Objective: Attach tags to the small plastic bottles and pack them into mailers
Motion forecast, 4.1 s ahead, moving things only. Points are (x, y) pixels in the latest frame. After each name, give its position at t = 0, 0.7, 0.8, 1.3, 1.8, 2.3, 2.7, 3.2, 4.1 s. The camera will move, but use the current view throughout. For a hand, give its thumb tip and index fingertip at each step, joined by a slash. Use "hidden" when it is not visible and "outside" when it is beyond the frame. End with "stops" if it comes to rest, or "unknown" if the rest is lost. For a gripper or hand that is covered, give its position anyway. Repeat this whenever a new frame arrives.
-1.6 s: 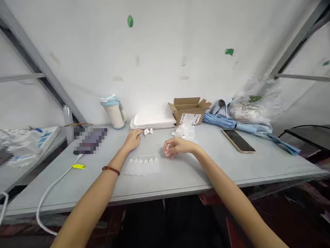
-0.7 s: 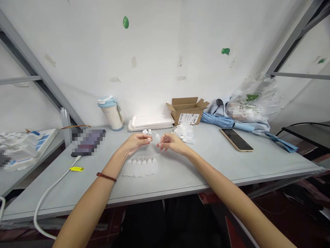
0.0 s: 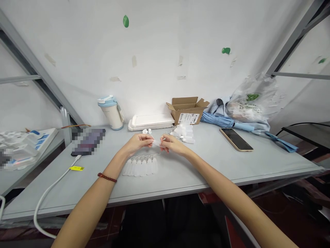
right hand: (160, 145)/(163, 143) (157, 142)/(161, 141) (157, 142)/(162, 141) (159, 141)/(162, 140) (158, 139)/(162, 141) (158, 140)/(159, 137) (160, 138)/(158, 136) (160, 136)/(161, 140) (160, 137)/(162, 143)

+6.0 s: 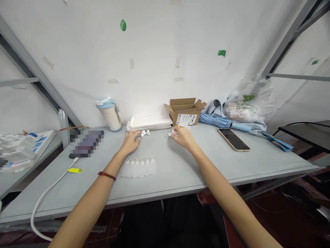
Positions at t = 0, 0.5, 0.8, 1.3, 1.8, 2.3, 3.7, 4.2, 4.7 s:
small translucent plastic bottle: (153, 166) (153, 166) (153, 166) (153, 166) (158, 167) (160, 150) (156, 140) stops
small white bottle cap: hidden (141, 136) (140, 138) (142, 141) (144, 140) (147, 138) (151, 139) stops
left hand: (141, 138)/(143, 133) (141, 140)/(144, 135) (141, 140)/(143, 138) (143, 141)/(141, 141) (145, 140)/(144, 140) (150, 139)/(147, 140) (152, 139)/(151, 136) (152, 138)/(151, 137) (152, 136)/(150, 136)
right hand: (174, 134)/(174, 132) (176, 138)/(172, 138) (176, 141)/(170, 140) (168, 144)/(164, 144) (159, 166)/(154, 169) (161, 151)/(158, 153) (161, 139)/(162, 138) (161, 138)/(160, 139) (159, 138)/(159, 141)

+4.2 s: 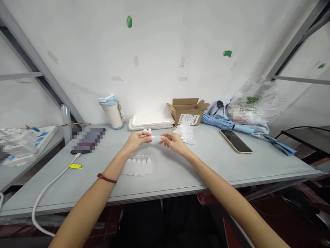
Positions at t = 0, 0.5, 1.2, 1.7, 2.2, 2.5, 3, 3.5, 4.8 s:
left hand: (153, 137)/(152, 136) (153, 135)/(151, 135) (153, 132)/(152, 141) (154, 136)/(154, 140) (156, 140)/(156, 140) (155, 135)/(154, 142) (155, 137)/(153, 143) (156, 139)/(156, 139) (154, 136)/(153, 142)

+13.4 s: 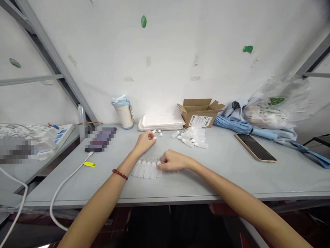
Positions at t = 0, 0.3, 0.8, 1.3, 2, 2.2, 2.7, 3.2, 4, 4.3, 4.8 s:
small translucent plastic bottle: (159, 169) (165, 156) (167, 142) stops
small white bottle cap: (155, 138) (156, 136) (161, 137) (160, 138) (162, 140) stops
left hand: (156, 140)/(154, 138) (159, 139)/(156, 136) (162, 138)/(159, 136) (165, 137)/(160, 138) (164, 140)/(161, 138) (163, 136)/(161, 138) (163, 136)/(162, 143) (164, 140)/(164, 139) (166, 138)/(162, 145) (165, 141)/(164, 141) (165, 137)/(162, 146)
right hand: (159, 167)/(169, 169) (165, 159)/(172, 162) (165, 144)/(166, 143) (165, 143)/(166, 139) (165, 144)/(167, 140) (165, 144)/(167, 140) (165, 143)/(167, 139) (166, 143)/(167, 139) (167, 143)/(167, 139) (167, 142)/(164, 138) (167, 142)/(162, 139)

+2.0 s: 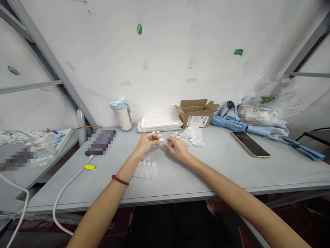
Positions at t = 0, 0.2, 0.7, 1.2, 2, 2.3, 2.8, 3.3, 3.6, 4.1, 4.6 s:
left hand: (164, 141)/(160, 139) (162, 137)/(160, 138) (162, 137)/(161, 144) (163, 141)/(163, 140) (165, 139)/(162, 146) (164, 142)/(163, 141) (164, 138)/(162, 147) (165, 142)/(164, 142) (163, 139)/(161, 144) (163, 139)/(161, 145) (163, 135)/(164, 146)
right hand: (164, 145)/(166, 141) (164, 145)/(166, 141) (164, 144)/(166, 140) (165, 144)/(166, 140) (166, 143)/(166, 140) (166, 143)/(163, 139) (167, 143)/(161, 140) (166, 143)/(162, 140) (165, 143)/(160, 139) (165, 139)/(164, 143) (166, 137)/(169, 138)

